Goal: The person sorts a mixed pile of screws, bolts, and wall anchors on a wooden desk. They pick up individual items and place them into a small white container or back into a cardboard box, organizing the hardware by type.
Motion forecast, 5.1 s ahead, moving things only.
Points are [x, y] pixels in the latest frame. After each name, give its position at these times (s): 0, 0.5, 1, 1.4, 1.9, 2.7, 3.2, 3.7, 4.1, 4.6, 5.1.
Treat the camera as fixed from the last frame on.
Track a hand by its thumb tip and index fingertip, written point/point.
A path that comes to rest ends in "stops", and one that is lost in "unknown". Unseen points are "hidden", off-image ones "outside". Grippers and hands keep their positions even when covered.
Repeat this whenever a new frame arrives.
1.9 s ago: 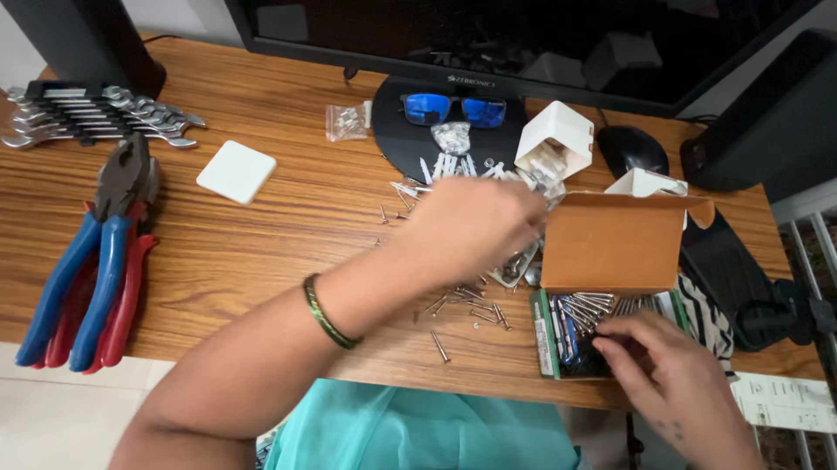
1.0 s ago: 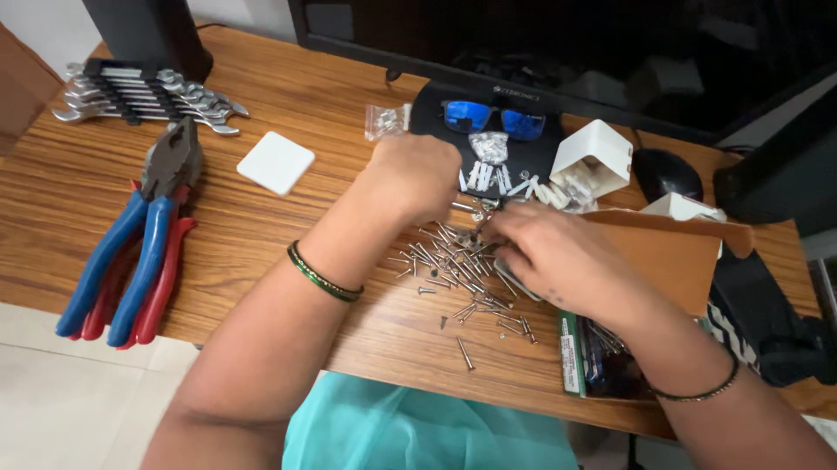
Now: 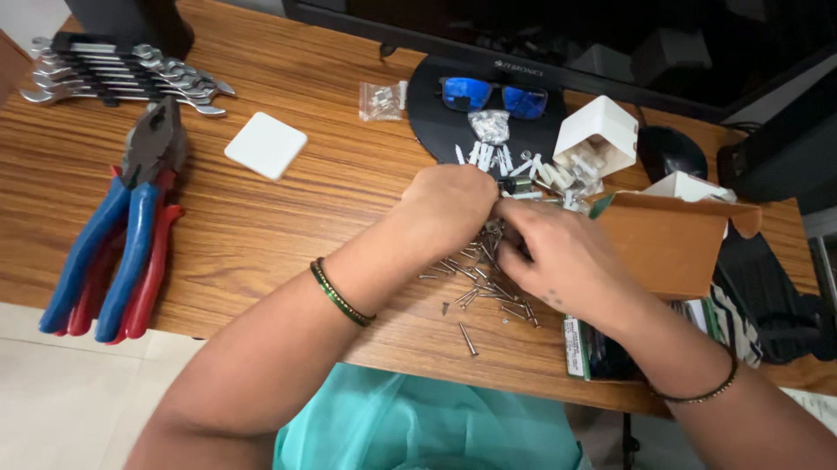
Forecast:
long steel screw: hidden [561, 253] [663, 322] [653, 340] hidden hidden hidden hidden hidden hidden hidden
few steel screws: hidden hidden [600, 282] [622, 330] [635, 307] [631, 288] [632, 277] [640, 262] [646, 257] [653, 269] [645, 277]
left hand: [475, 205]/[474, 208] [467, 236]/[475, 225] [584, 293]/[576, 277] [604, 342]/[602, 329] [621, 321]/[615, 304] [628, 305]/[624, 290] [629, 297]/[617, 279] [637, 279]/[630, 266] [649, 275]/[640, 262] [651, 279]/[648, 269] [639, 288]/[635, 268]
right hand: [500, 245]/[493, 213] [562, 277]/[554, 241] [664, 327]/[669, 321] [666, 350]/[656, 330] [634, 331]/[657, 297] [643, 304]/[639, 294] [680, 324]/[682, 313] [622, 311]/[634, 286] [626, 316]/[640, 293] [640, 310]/[655, 290] [643, 303]/[652, 279]

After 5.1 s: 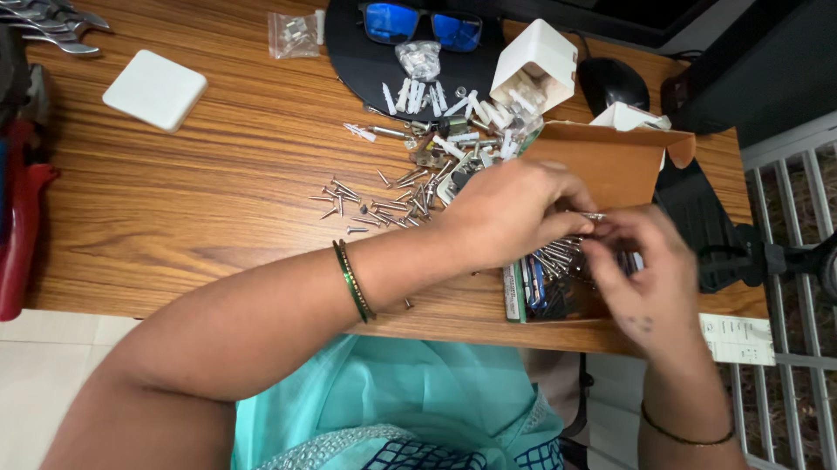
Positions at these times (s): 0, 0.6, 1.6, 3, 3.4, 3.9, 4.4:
steel screw: hidden hidden hidden [481, 235] [559, 236] [579, 235] hidden
small bunch of steel screws: hidden hidden hidden hidden [427, 179] [530, 238] [518, 246]
left hand: [584, 228]/[581, 208] [577, 226]/[576, 211] [573, 223]/[575, 202] [401, 214]/[402, 203] [428, 192]/[426, 183] [525, 252]/[527, 237] [521, 261]/[521, 247]
right hand: [591, 244]/[600, 219] [606, 239]/[610, 225] [572, 263]/[576, 243] [493, 246]/[495, 231] [562, 247]/[569, 233] [581, 246]/[593, 230] [568, 242]/[571, 229]

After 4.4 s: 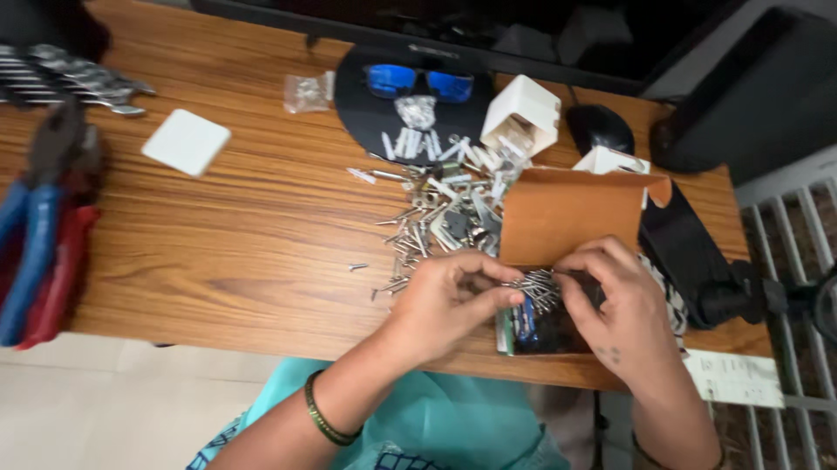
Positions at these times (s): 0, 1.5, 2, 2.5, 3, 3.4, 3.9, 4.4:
small bunch of steel screws: [515, 283] [529, 286] [523, 279] [534, 291] hidden hidden hidden hidden
left hand: [518, 297]/[518, 284] [519, 295]/[522, 280] [520, 289]/[516, 276] [529, 302]/[527, 286] [455, 293]/[445, 250] [407, 318]/[402, 267] [401, 316]/[401, 284] [411, 300]/[405, 289]
right hand: [563, 280]/[564, 267] [544, 301]/[547, 294] [554, 292]/[557, 282] [548, 309]/[547, 290] [564, 294]/[569, 271] [469, 316]/[467, 291] [475, 305]/[461, 292] [459, 311]/[451, 294]

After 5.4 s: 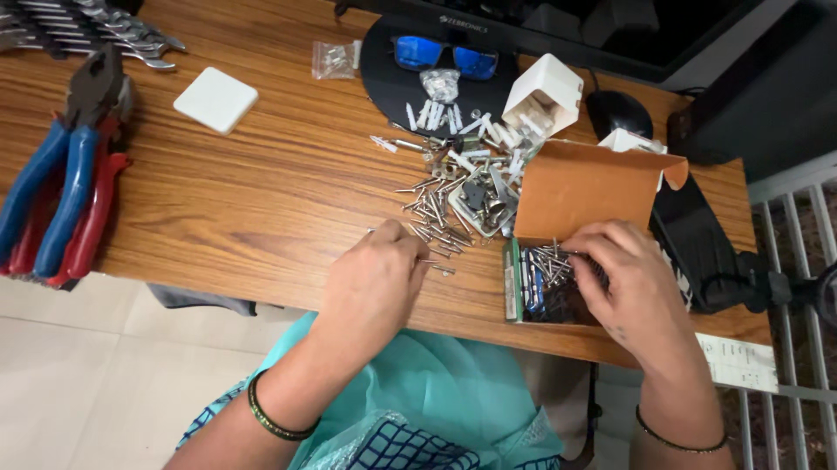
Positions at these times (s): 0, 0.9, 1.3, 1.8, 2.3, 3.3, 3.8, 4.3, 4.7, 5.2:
cardboard box with orange lid: [582, 235] [582, 235] [582, 235] [582, 235] [582, 235] [590, 243] [585, 242] [349, 139] [313, 117] [332, 97]
open white square container: [543, 97] [543, 97] [543, 97] [543, 97] [543, 97] [543, 97] [543, 97] [543, 97] [543, 97] [565, 107]
left hand: [425, 262]/[421, 261] [472, 251]/[475, 247] [511, 272]/[511, 260] [549, 281]/[550, 276] [453, 217]/[452, 198] [538, 340]/[542, 235] [527, 348]/[508, 216] [301, 231]/[274, 82] [254, 190]/[238, 75] [460, 121]/[479, 94]
right hand: [574, 261]/[572, 248] [491, 278]/[492, 257] [572, 259]/[579, 256] [569, 262]/[585, 262] [553, 258]/[568, 249] [595, 341]/[668, 248] [601, 338]/[677, 225] [373, 235]/[417, 128] [383, 210]/[399, 131] [584, 126]/[601, 116]

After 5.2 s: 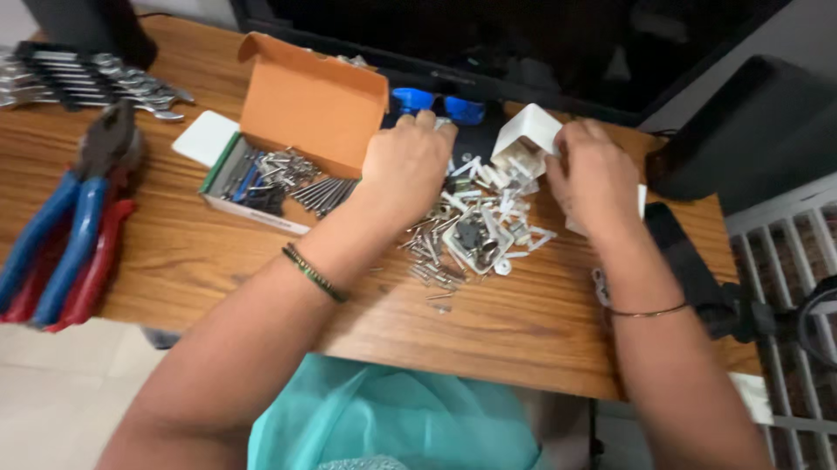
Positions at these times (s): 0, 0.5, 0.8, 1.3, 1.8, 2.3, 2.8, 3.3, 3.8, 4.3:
open white square container: [527, 141] [553, 163] [535, 156] [519, 179] [531, 166] [482, 200] [455, 175] [468, 199] [453, 196] [439, 193]
small clear bag of white parts: hidden hidden hidden [498, 159] [475, 126] hidden hidden hidden hidden hidden
small clear zip bag of hardware: [515, 180] [515, 180] [515, 180] [515, 180] [515, 180] [510, 207] [505, 231] [530, 165] hidden hidden
left hand: [429, 155]/[446, 130] [429, 146]/[437, 128] [414, 142]/[421, 124] [503, 171]/[519, 120] [474, 143]/[475, 110] [480, 260]/[496, 135] [462, 228]/[463, 132] [469, 253]/[483, 137] [443, 243]/[474, 138] [443, 250]/[469, 126]
right hand: [548, 157]/[563, 148] [583, 160]/[597, 160] [566, 153]/[580, 157] [544, 175]/[554, 174] [567, 160]/[575, 167] [514, 196]/[512, 196] [507, 260]/[504, 222] [537, 178]/[546, 164] [522, 257]/[520, 235] [445, 218]/[443, 196]

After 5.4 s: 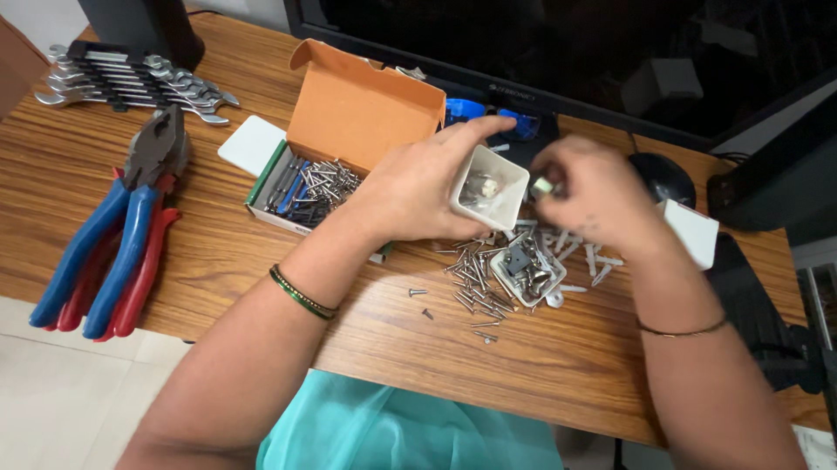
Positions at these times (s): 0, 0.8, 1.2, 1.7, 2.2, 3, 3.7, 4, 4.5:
open white square container: [489, 188] [511, 209] [514, 224] [528, 231] stops
black round cap: [555, 187] [520, 222] [525, 231] [532, 241] stops
white wall anchor: hidden hidden hidden [603, 286] [603, 286] [603, 286] [603, 286] [589, 276] [591, 268]
left hand: [487, 233]/[511, 122] [508, 261]/[528, 145] [517, 278]/[544, 160] [524, 284]/[547, 162] [525, 286]/[551, 168] stops
right hand: [545, 197]/[540, 167] [566, 242]/[559, 219] [526, 250]/[530, 245] [609, 259]/[616, 251] [594, 268]/[592, 249] [570, 256]/[563, 227] [577, 280]/[582, 264] [585, 292]/[587, 276] [598, 281]/[596, 271]

